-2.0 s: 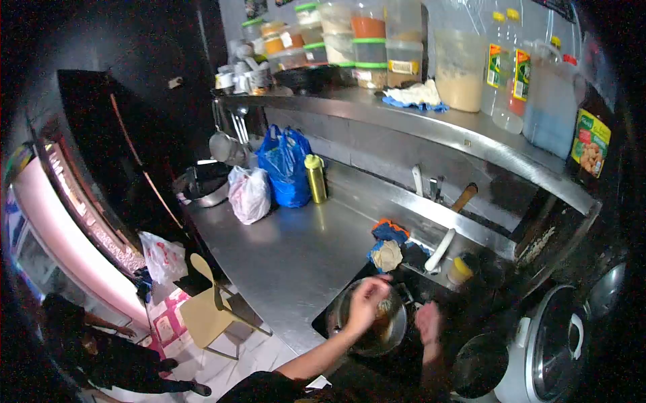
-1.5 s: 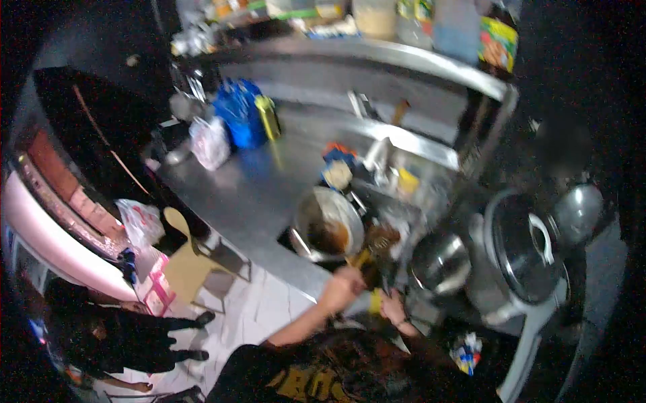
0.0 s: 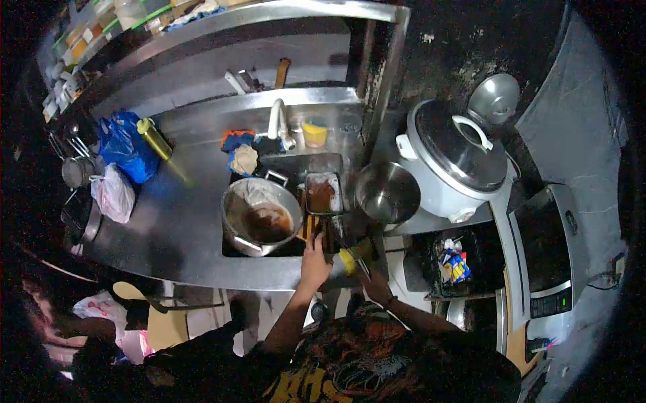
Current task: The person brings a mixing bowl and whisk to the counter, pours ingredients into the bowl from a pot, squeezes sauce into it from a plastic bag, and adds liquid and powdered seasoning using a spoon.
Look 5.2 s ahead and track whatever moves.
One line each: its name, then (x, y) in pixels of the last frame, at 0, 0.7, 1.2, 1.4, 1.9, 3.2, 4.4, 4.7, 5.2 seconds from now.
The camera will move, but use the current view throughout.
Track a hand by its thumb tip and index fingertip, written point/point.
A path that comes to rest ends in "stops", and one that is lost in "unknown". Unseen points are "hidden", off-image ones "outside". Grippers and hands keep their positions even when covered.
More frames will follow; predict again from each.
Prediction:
metal whisk: (357, 261) (362, 235) (422, 191) (428, 188) (440, 186) (402, 239) outside hidden hidden
steel mixing bowl: (388, 193) (388, 193) (382, 196) (377, 200) (349, 195) (377, 227) outside hidden hidden
left hand: (329, 259)/(320, 230) (319, 237)/(298, 227) (392, 226)/(378, 217) (383, 222)/(367, 222) (329, 222)/(339, 221) (389, 270)/(371, 267) outside unknown
right hand: (357, 277)/(363, 274) (371, 260)/(374, 261) (429, 221)/(426, 222) (435, 218)/(431, 218) (444, 209)/(439, 213) (424, 229)/(419, 216) (300, 383)/(304, 378) outside outside

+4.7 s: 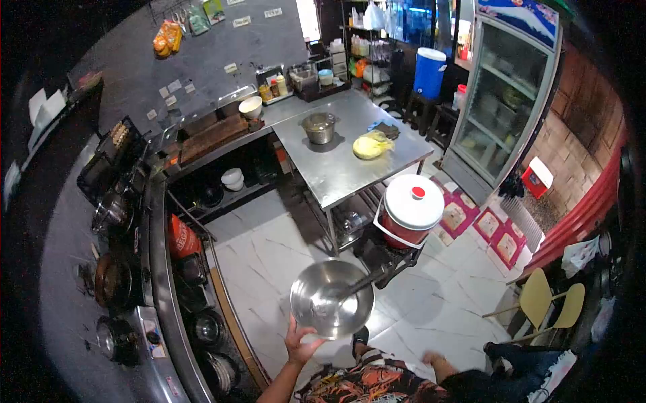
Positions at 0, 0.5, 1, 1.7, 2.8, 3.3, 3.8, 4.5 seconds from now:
metal whisk: (343, 294) (327, 179) (343, 161) (350, 162) stops
steel mixing bowl: (332, 298) (316, 181) (335, 158) stops
small steel pot of minced food: (319, 129) (319, 129) (319, 129) (319, 129) (319, 129) (324, 127) (319, 123) (336, 112)
glass pot lid: (319, 122) (319, 122) (319, 122) (322, 123) (307, 112) stops
metal spoon: hidden hidden hidden hidden (320, 126) (327, 127) (324, 110) (340, 107)
left hand: (326, 335)/(313, 328) (301, 205)/(295, 199) (310, 169)/(311, 161) (305, 126)/(315, 119) (299, 101)/(300, 99) (309, 128)/(305, 130) (307, 118)/(310, 120) (319, 110)/(318, 110)
right hand: (417, 355)/(421, 354) (369, 249)/(373, 246) (329, 265)/(336, 268) (283, 233)/(287, 243) (323, 128)/(323, 131) (324, 128)/(327, 130) (316, 115)/(321, 114) (332, 118)/(337, 115)

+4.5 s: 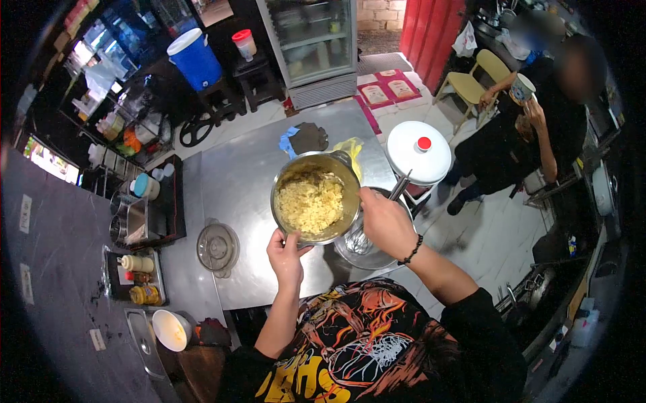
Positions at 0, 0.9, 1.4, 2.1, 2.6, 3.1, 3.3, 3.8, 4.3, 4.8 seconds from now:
small steel pot of minced food: (316, 197) (316, 205) (317, 207) (340, 201) (343, 198) (345, 197) (347, 197) (345, 196) (295, 194) (272, 226)
metal spoon: (338, 185) (327, 200) (336, 202) (360, 212) (374, 218) (381, 190) (373, 202) (387, 225) (391, 242) (354, 237)
left hand: (296, 228)/(297, 231) (302, 235)/(302, 230) (303, 241)/(304, 250) (328, 237)/(325, 226) (331, 228)/(330, 234) (337, 229)/(332, 242) (339, 227)/(334, 241) (336, 226)/(332, 238) (286, 225)/(286, 238) (251, 251)/(250, 260)
right hand: (368, 210)/(365, 197) (360, 218)/(355, 211) (364, 216)/(360, 210) (375, 214)/(368, 208) (401, 217)/(388, 213) (405, 203)/(397, 192) (394, 209)/(389, 203) (406, 224)/(400, 219) (417, 250)/(407, 242) (372, 248)/(368, 243)

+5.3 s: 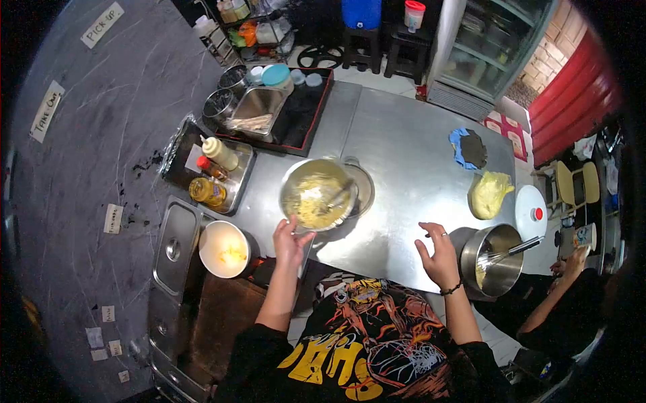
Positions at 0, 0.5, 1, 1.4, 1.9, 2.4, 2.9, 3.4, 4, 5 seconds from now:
small steel pot of minced food: (317, 194) (267, 179) stops
glass pot lid: (355, 188) (355, 188) (344, 189) (306, 177) (264, 175) stops
metal spoon: (338, 195) (279, 169) (280, 170) hidden hidden hidden hidden hidden hidden hidden
yellow plastic bag: (490, 194) (490, 194) (490, 194) (490, 194) (490, 194) (487, 195) (443, 218) (421, 235) (414, 247) (411, 248)
left hand: (296, 213)/(297, 219) (274, 206)/(258, 207) (351, 220)/(351, 212) (287, 195)/(283, 190) (246, 193)/(240, 194) (317, 186)/(299, 178) (441, 233)/(445, 227) (419, 239)/(425, 220) (403, 244)/(412, 222) (414, 243)/(411, 240)
right hand: (418, 241)/(422, 224) (386, 255)/(385, 238) (392, 265)/(394, 249) (388, 266)/(389, 249) (383, 266)/(380, 249) (497, 188)/(505, 180) (457, 234)/(454, 235) (436, 247)/(436, 240) (437, 249)/(438, 245) (428, 251)/(432, 239)

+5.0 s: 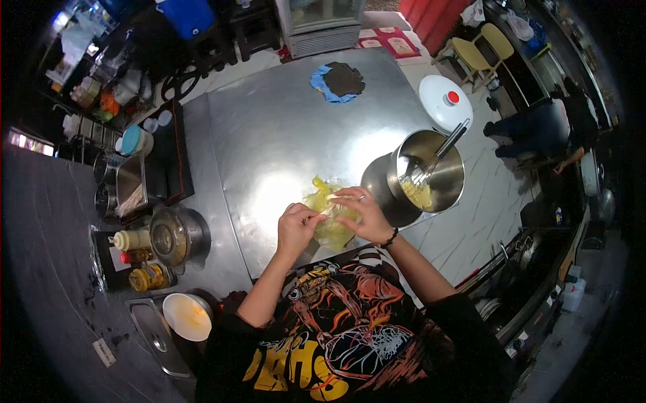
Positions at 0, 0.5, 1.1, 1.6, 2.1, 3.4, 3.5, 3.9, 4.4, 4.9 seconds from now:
yellow plastic bag: (331, 214) (334, 213) (333, 210) (328, 210) (330, 211) (326, 211) (324, 210) (317, 216) (320, 219) (321, 221)
clear bag of creamy white sauce: (333, 207) (336, 205) (334, 206) (329, 207) (331, 204) (326, 201) (325, 201) (314, 204) (320, 205) (320, 210)
left hand: (322, 214)/(317, 213) (324, 209)/(319, 212) (325, 210)/(317, 208) (314, 203)/(313, 210) (317, 205)/(314, 214) (314, 210)/(317, 213) (316, 210)/(320, 214) (316, 207)/(319, 212) (319, 203)/(317, 207) (320, 201)/(318, 210)
right hand: (341, 213)/(337, 199) (322, 220)/(319, 213) (322, 215)/(317, 213) (320, 211)/(314, 208) (317, 218)/(313, 211) (318, 218)/(312, 214) (320, 218)/(314, 215) (322, 218)/(314, 206) (318, 215)/(312, 209) (321, 218)/(319, 219)

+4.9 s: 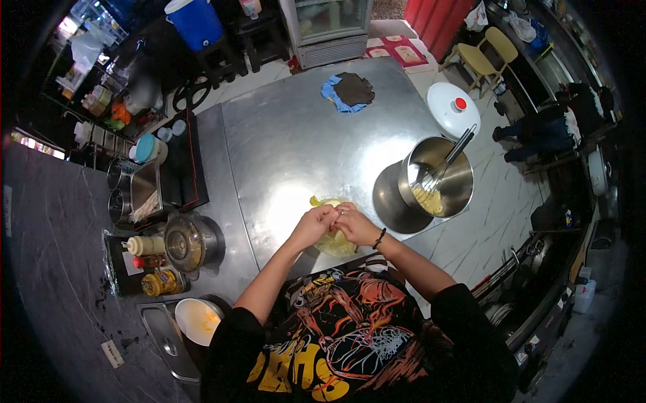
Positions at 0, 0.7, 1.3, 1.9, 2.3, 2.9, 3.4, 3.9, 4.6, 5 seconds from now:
yellow plastic bag: (335, 228) (332, 223) (332, 197) (336, 197) (347, 204) (350, 193) stops
clear bag of creamy white sauce: (334, 217) (331, 216) (317, 219) (394, 227) (435, 228) (424, 216) (431, 209) (434, 203) (437, 198) (437, 196)
left hand: (333, 208)/(332, 217) (299, 206)/(291, 189) (338, 227)/(317, 201) (314, 197)/(311, 189) (334, 198)/(332, 192) (368, 230)/(404, 170) (449, 226)/(439, 198) (442, 212)/(439, 198) (438, 205)/(430, 196) (432, 200)/(427, 197)
right hand: (335, 224)/(333, 226) (341, 216)/(336, 215) (330, 210)/(330, 225) (423, 232)/(412, 239) (460, 226)/(451, 236) (457, 183)/(455, 189) (442, 196)/(433, 191) (444, 193)/(432, 189) (444, 187)/(429, 185) (446, 187)/(435, 183)

